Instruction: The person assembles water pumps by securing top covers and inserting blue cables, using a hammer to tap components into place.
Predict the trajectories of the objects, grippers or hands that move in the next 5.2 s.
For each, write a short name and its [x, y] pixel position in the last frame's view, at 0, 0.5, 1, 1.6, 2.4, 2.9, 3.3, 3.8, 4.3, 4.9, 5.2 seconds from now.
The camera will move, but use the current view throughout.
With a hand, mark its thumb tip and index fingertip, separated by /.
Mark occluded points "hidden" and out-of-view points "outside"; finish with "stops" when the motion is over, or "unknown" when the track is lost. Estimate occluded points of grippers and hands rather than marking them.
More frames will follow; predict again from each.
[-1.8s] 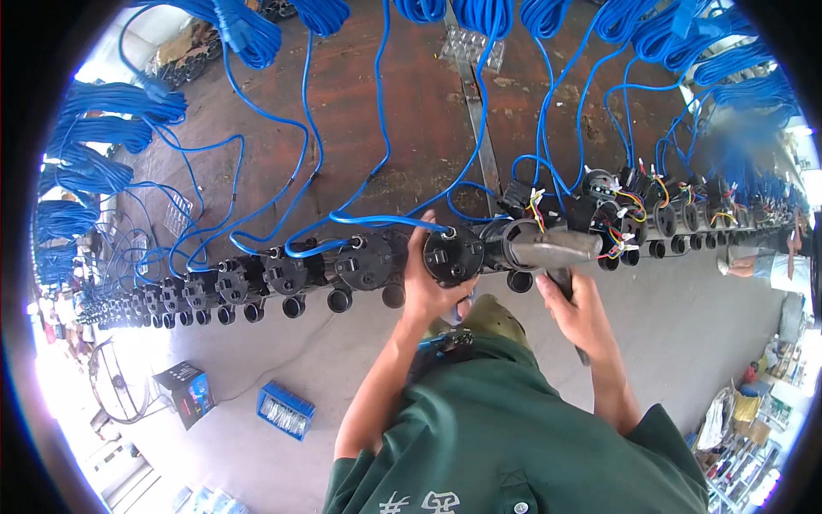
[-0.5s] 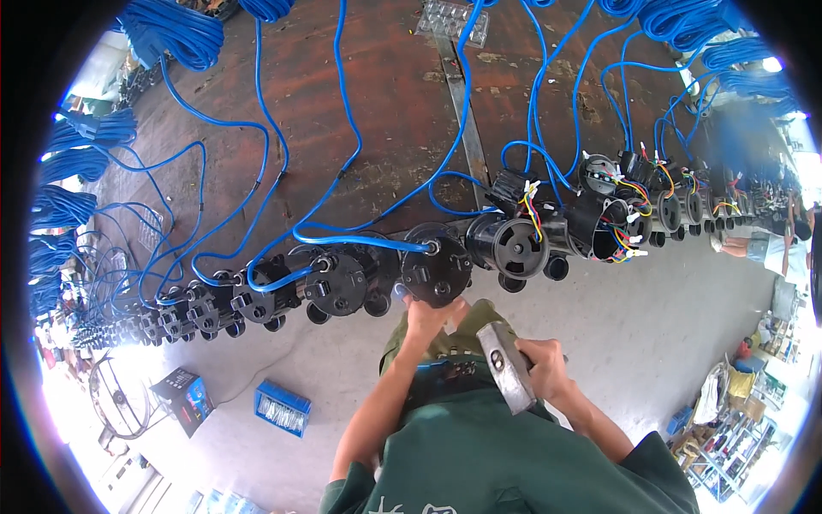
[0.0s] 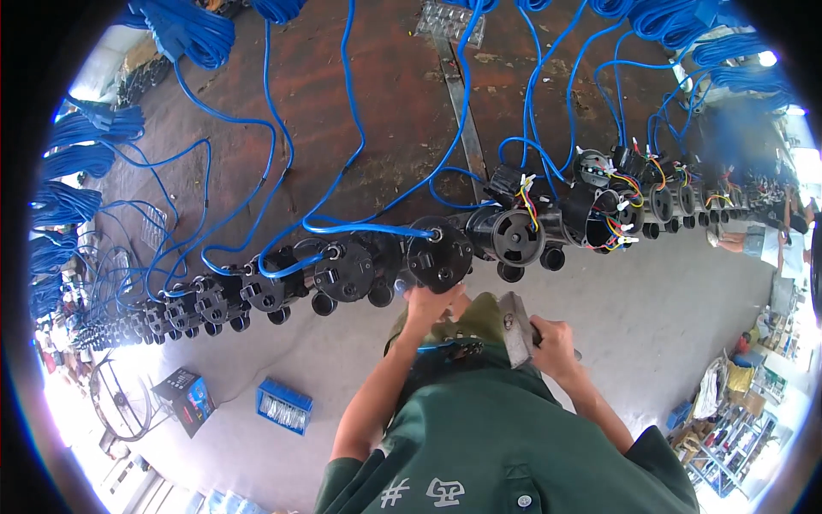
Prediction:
steel hammer with dark handle: [519, 330] [516, 323] [574, 337] [653, 207] [662, 195] [662, 195] hidden hidden hidden hidden hidden
black pump top cover with blue cable: [592, 216] [592, 216] [592, 216] [560, 219] [519, 150] hidden hidden hidden hidden hidden hidden
left hand: [458, 291]/[439, 276] [463, 282]/[445, 261] [458, 329]/[453, 325] [542, 201]/[545, 190] [511, 147]/[503, 141] [726, 255]/[723, 238] [617, 248]/[609, 243] [663, 234]/[658, 229] [710, 223]/[707, 223] [729, 211]/[724, 210] [734, 212]/[729, 211]
right hand: [528, 337]/[530, 333] [516, 337]/[519, 331] [576, 346]/[581, 340] [654, 225]/[667, 215] [668, 214]/[685, 205] [655, 313]/[659, 309] [679, 313]/[676, 309] [628, 364]/[620, 368] [681, 313]/[676, 316] [749, 260]/[747, 262] [772, 236]/[769, 237]

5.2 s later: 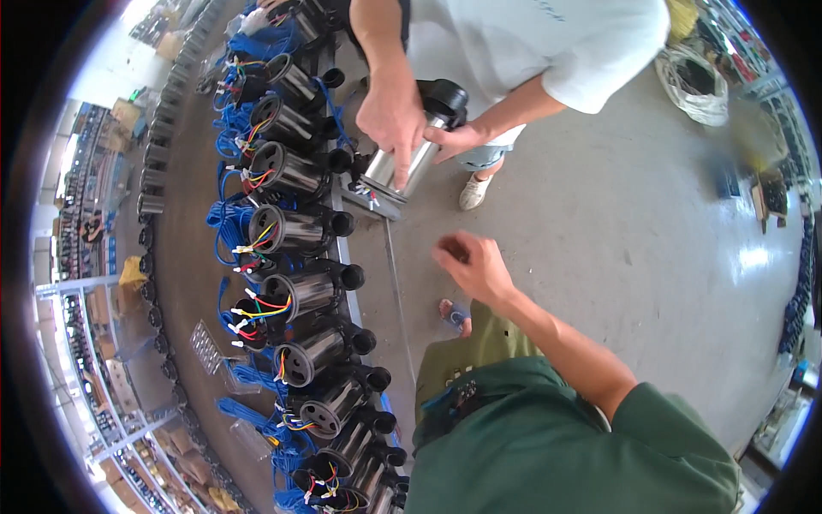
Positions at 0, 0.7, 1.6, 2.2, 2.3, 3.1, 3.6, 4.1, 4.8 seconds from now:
left hand: [412, 436]/[414, 433] [434, 403]/[436, 403] [462, 386]/[466, 386] [468, 386]/[472, 386] [469, 400]/[472, 398] [489, 432]/[492, 428] [514, 446]/[515, 440] [559, 444]/[562, 437] outside/[542, 510]
right hand: [436, 251]/[441, 247] [400, 200]/[399, 210] [387, 201]/[380, 205] [526, 216]/[529, 213] [570, 223]/[575, 218] [540, 296]/[539, 288] [513, 290]/[515, 285] [446, 384]/[444, 376] outside

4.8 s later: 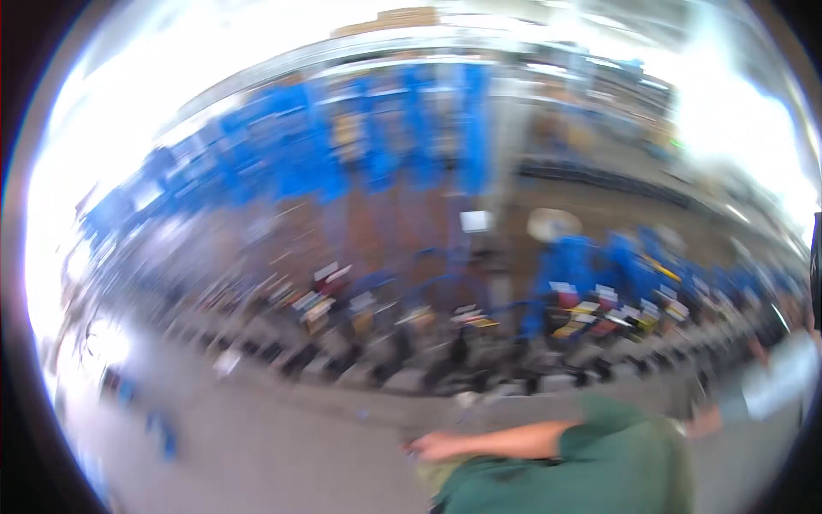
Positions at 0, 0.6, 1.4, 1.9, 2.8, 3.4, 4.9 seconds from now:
black pump top cover with blue cable: hidden hidden [198, 294] [230, 304] [204, 286] [205, 296] [205, 298]
left hand: outside [291, 435]/[295, 440] [212, 404]/[216, 406] [231, 303]/[236, 295] [195, 293]/[202, 277] [208, 310]/[206, 301] [199, 310]/[203, 302]
right hand: [421, 458]/[423, 452] [481, 483]/[486, 488] [229, 364]/[233, 362] [188, 300]/[193, 300] [209, 271]/[211, 274] [203, 272]/[204, 276] [211, 273]/[211, 279]

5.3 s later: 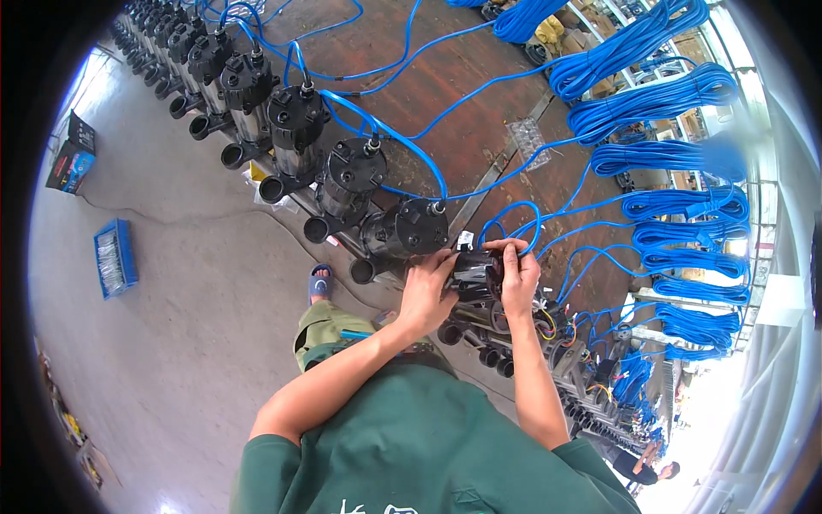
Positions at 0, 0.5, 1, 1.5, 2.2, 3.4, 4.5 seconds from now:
steel hammer with dark handle: [568, 364] [568, 364] [568, 364] [568, 364] [568, 364] [577, 368] [568, 299]
black pump top cover with blue cable: [478, 275] [476, 275] [478, 276] [471, 277] [465, 273] [451, 284] [465, 280]
left hand: [449, 292]/[455, 253] [446, 279]/[453, 257] [447, 284]/[450, 248] [443, 304]/[442, 250] [425, 283]/[432, 248] [465, 280]/[451, 254] [470, 307]/[465, 249]
right hand: [510, 245]/[497, 245] [509, 244]/[497, 244] [508, 245]/[501, 244] [496, 254]/[489, 252] [474, 252]/[473, 249] [550, 380]/[551, 376] [538, 325]/[538, 313]

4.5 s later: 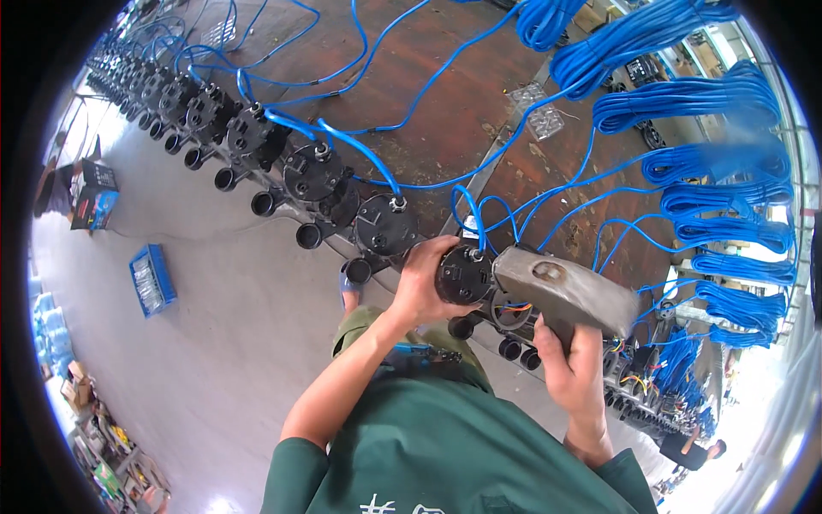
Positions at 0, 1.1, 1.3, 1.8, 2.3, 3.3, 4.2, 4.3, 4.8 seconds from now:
steel hammer with dark handle: [564, 298] [472, 270] [542, 299] [536, 328] [490, 359] [522, 376] [468, 361] [466, 359] [474, 347]
left hand: [471, 303]/[456, 240] [464, 304]/[453, 242] [463, 300]/[452, 240] [421, 316]/[402, 275] [420, 309]/[422, 294] [421, 309]/[413, 310] [414, 325]/[414, 306] [414, 321]/[413, 302] [414, 314]/[419, 287]
right hand: [530, 329]/[533, 314] [479, 308]/[489, 312] [525, 321]/[523, 317] [516, 350]/[518, 363] [473, 375]/[483, 385] [499, 391]/[502, 404] [456, 377]/[455, 394] [453, 373]/[450, 391] [461, 361]/[454, 381]

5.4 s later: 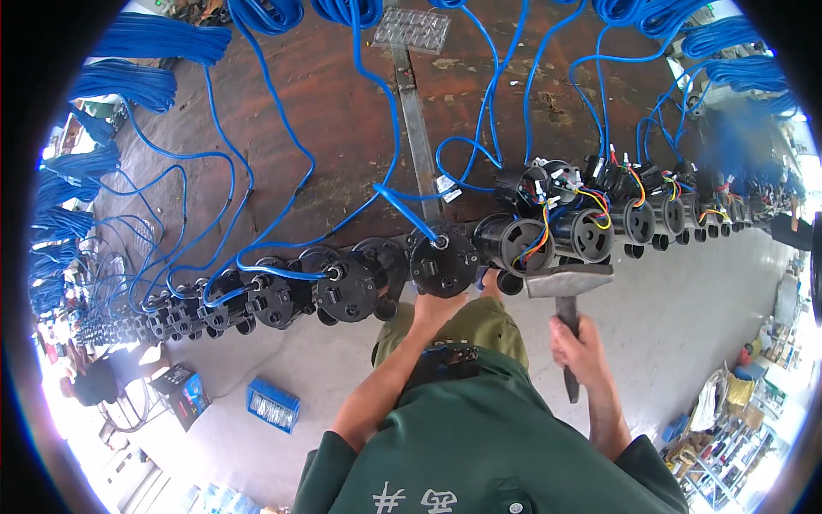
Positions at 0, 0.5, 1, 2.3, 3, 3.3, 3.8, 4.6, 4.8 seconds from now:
steel hammer with dark handle: [569, 287] [643, 287] [641, 224] [670, 213] [670, 213] [670, 213] hidden hidden hidden
black pump top cover with blue cable: [519, 189] [519, 189] [491, 178] [572, 189] [562, 199] [556, 205] [550, 218] [539, 230] [535, 243]
left hand: [464, 295]/[454, 282] [525, 335]/[515, 318] [499, 179]/[483, 166] [553, 227]/[536, 223] [542, 233]/[526, 224] [544, 230]/[519, 220] [539, 253]/[504, 222] [538, 263]/[512, 241] [530, 270]/[491, 241]
right hand: [551, 322]/[561, 341] [651, 304]/[662, 307] [657, 233]/[664, 212] [572, 142]/[539, 160] [563, 143]/[537, 168] [559, 151]/[536, 169] [547, 166]/[531, 181] [534, 195]/[522, 199] [530, 209]/[522, 205]

